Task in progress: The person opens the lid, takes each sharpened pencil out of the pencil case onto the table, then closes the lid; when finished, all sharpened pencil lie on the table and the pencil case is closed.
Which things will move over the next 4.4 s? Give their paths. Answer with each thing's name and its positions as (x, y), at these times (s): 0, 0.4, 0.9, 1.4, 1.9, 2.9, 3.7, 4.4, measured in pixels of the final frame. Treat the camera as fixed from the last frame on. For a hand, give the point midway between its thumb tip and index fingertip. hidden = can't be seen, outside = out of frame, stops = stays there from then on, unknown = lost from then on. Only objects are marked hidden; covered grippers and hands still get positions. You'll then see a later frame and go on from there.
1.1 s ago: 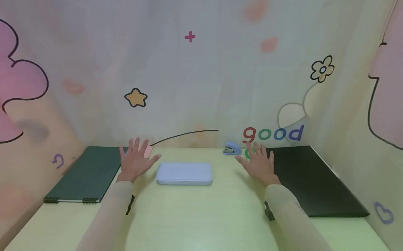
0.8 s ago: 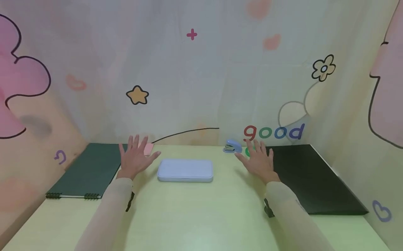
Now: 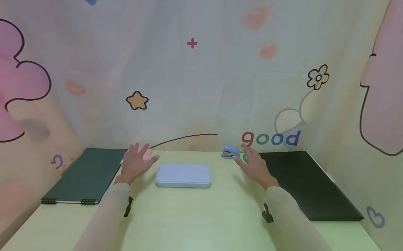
left hand: (158, 149) (167, 150) (175, 158) (176, 169) (178, 172) stops
right hand: (238, 150) (232, 153) (216, 163) (204, 168) (200, 173) stops

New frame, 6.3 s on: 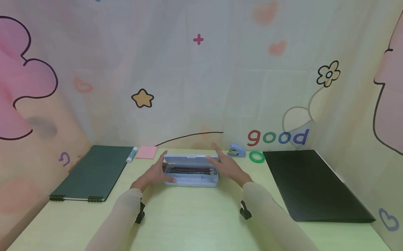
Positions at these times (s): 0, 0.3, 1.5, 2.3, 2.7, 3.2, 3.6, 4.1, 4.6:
left hand: (175, 162) (175, 162) (183, 169) stops

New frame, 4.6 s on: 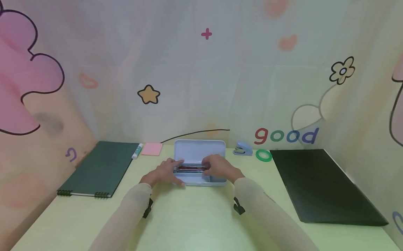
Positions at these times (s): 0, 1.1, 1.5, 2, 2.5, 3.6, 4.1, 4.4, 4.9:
blue pencil: hidden (200, 172) (200, 172) (204, 172) (210, 170) (248, 166) (254, 169) (251, 171) (252, 171)
right hand: (204, 168) (204, 169) (204, 169) (207, 167) (212, 166) (247, 164) (255, 167) stops

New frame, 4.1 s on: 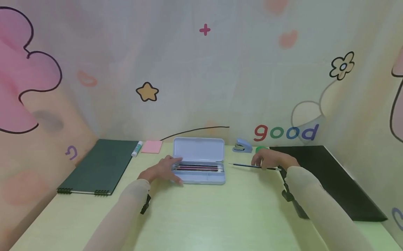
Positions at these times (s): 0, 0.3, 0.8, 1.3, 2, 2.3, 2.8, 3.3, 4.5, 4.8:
right hand: (254, 164) (252, 166) (253, 166) (253, 166) (240, 156) (226, 156) (209, 162) (205, 167) stops

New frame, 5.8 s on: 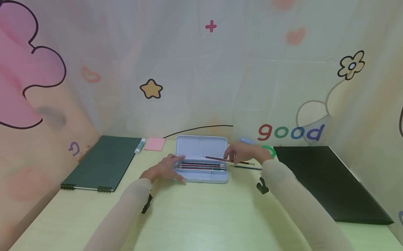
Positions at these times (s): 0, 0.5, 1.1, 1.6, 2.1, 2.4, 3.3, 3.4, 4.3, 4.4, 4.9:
red pencil: (229, 160) (251, 159) (255, 165) stops
right hand: (230, 159) (250, 159) (255, 163) (255, 165) (254, 164) (254, 164) (227, 157) (224, 158) (207, 164) (207, 165) (204, 166)

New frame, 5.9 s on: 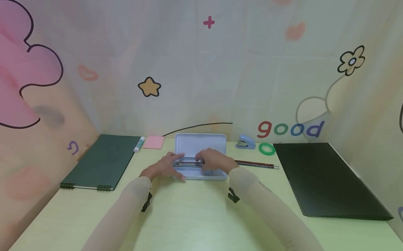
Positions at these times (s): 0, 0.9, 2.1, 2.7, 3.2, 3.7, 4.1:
dark green pencil: hidden (200, 164) (201, 166) (209, 164) (229, 160) (245, 158) (254, 160)
right hand: (201, 163) (201, 164) (202, 165) (210, 163) (226, 160) (242, 158) (250, 158)

